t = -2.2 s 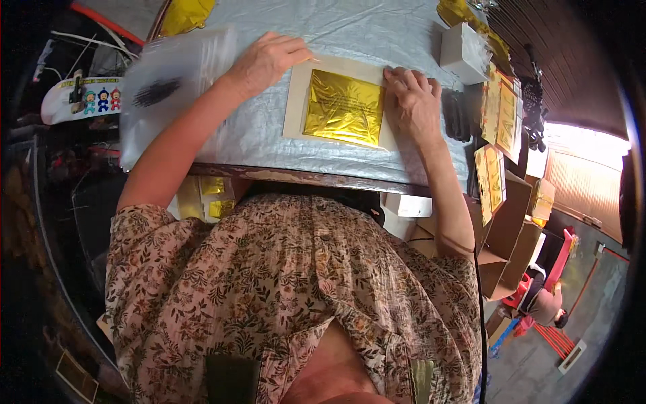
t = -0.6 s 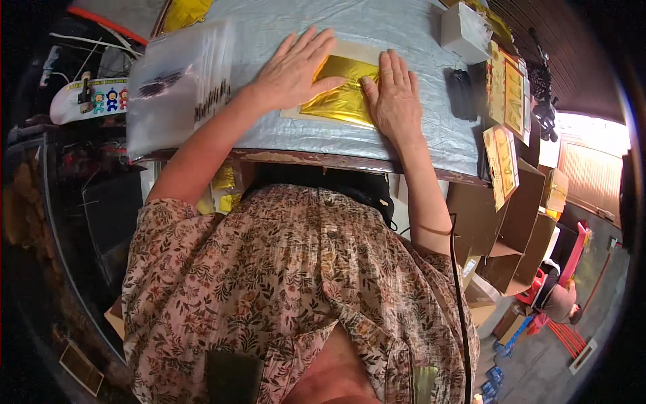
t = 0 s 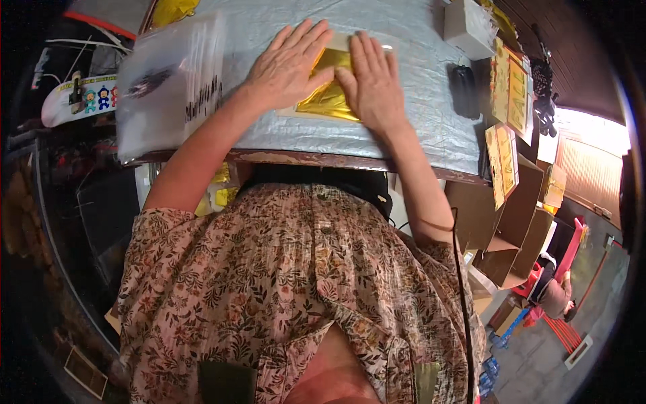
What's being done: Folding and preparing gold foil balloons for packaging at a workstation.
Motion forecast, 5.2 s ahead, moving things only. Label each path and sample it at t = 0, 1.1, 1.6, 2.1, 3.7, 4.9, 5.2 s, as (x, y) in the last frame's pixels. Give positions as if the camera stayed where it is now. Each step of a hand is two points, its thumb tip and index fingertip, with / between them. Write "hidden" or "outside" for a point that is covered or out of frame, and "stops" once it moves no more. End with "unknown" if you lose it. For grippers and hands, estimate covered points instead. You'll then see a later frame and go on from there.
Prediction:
packaged gold foil balloon with card backing: (333, 81) (353, 88) (359, 89) (323, 123) (226, 176) hidden hidden
left hand: (331, 72)/(326, 29) (363, 34)/(352, 34) (323, 42)/(308, 44) (233, 94)/(248, 89) (230, 233)/(234, 229) outside outside
right hand: (337, 69)/(356, 36) (406, 46)/(397, 44) (433, 54)/(425, 47) (426, 57)/(408, 49) (408, 83)/(395, 86) outside outside

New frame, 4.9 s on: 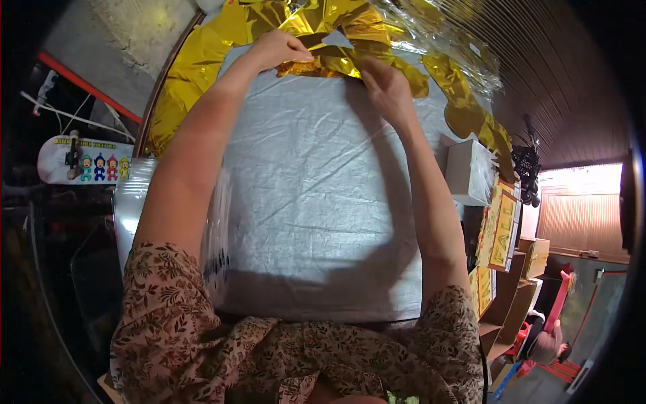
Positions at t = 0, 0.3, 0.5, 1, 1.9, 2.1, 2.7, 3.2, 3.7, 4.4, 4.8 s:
gold foil letter A balloon: (338, 50) (336, 57) (334, 57) (334, 59) (322, 52) (323, 46) (322, 43) (327, 33) (316, 42) (344, 39) (372, 43)
left hand: (311, 61)/(307, 56) (310, 62)/(308, 57) (304, 66)/(303, 65) (311, 56)/(308, 55) (297, 48)/(294, 19) (300, 49)/(294, 18) (303, 56)/(305, 24) (296, 48)/(309, 6) (282, 63)/(298, 45) (317, 22)/(322, 19) (351, 49)/(344, 17)
right hand: (362, 73)/(359, 67) (349, 69)/(352, 54) unknown

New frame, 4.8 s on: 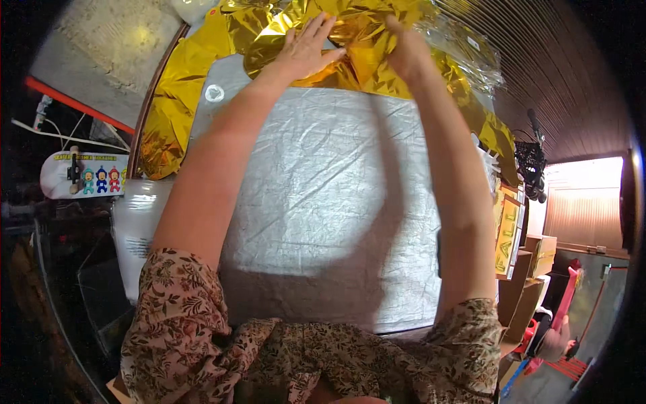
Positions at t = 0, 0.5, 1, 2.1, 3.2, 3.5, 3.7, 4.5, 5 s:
gold foil letter A balloon: (368, 42) (473, 55) (522, 124) (356, 236) (326, 230) (316, 232) stops
gold foil letter L balloon: (182, 86) (182, 86) (182, 86) (182, 86) (182, 86) (182, 86) (196, 83) (191, 104) (190, 106)
right hand: (387, 24)/(383, 19) (545, 5)/(545, 1) (570, 131)/(552, 107) (359, 281)/(346, 263) (347, 256)/(355, 224) (352, 260)/(358, 226) (349, 253)/(357, 214) (179, 133)/(190, 103) (192, 100)/(199, 95)

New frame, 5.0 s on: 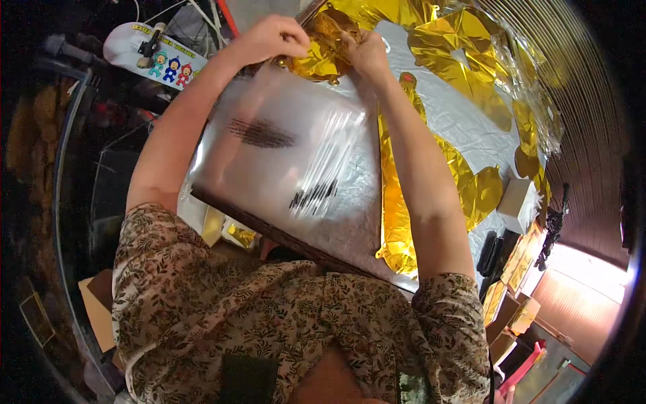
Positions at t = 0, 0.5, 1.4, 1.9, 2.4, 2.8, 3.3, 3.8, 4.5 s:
gold foil letter L balloon: (328, 38) (324, 41) (345, 32) (405, 6) (522, 50) (483, 136) (455, 170) (436, 181) (436, 186)
left hand: (302, 49)/(301, 43) (306, 64)/(307, 55) (357, 9)/(347, 5) (368, 22)/(368, 11) (367, 20)/(364, 12) (422, 86)/(422, 75) (429, 142)/(412, 125) (419, 140)/(409, 117) (407, 173)/(418, 146)
right hand: (337, 35)/(342, 35) (333, 38)/(336, 40) (354, 26)/(347, 28) outside unknown

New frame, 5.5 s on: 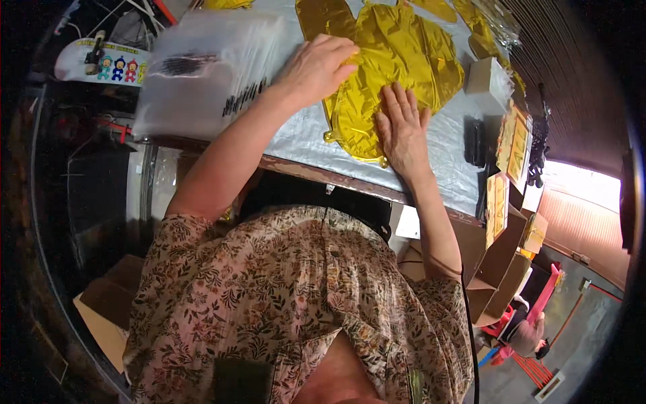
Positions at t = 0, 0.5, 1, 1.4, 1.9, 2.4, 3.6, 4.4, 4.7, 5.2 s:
left hand: (352, 67)/(354, 50) (350, 71)/(354, 54) (350, 72)/(356, 58) (349, 73)/(357, 57) (348, 74)/(355, 59) (347, 74)/(354, 58) (349, 73)/(353, 57) (342, 68)/(348, 52) (373, 53)/(381, 45) (514, 99)/(514, 96)
right hand: (380, 116)/(387, 88) (386, 111)/(394, 87) (388, 111)/(397, 88) (390, 113)/(396, 90) (388, 113)/(395, 90) (384, 114)/(394, 91) (382, 112)/(393, 90) (375, 110)/(390, 88) (402, 114)/(422, 89) (565, 192)/(565, 180)

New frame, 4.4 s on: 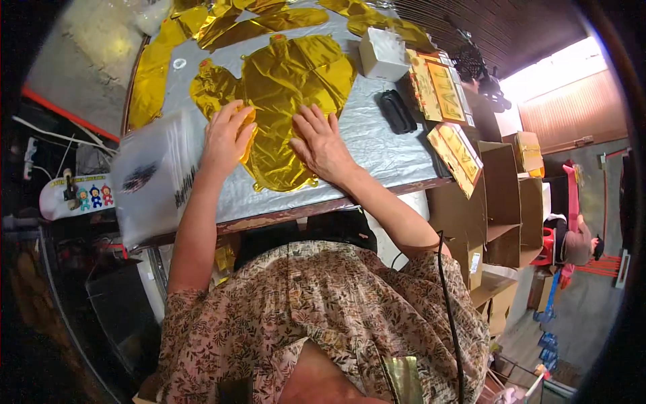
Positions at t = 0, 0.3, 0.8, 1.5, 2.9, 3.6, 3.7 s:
gold foil letter F balloon: (371, 20) (371, 20) (371, 20) (378, 24) outside outside outside
left hand: (251, 124)/(249, 109) (260, 101)/(262, 90) (416, 50)/(414, 46) (408, 39)/(401, 29) outside unknown
right hand: (295, 142)/(298, 116) (311, 133)/(316, 102) (510, 95)/(504, 85) (456, 68)/(457, 54) (382, 25)/(378, 21) (374, 43)/(371, 28) (377, 40)/(374, 24)

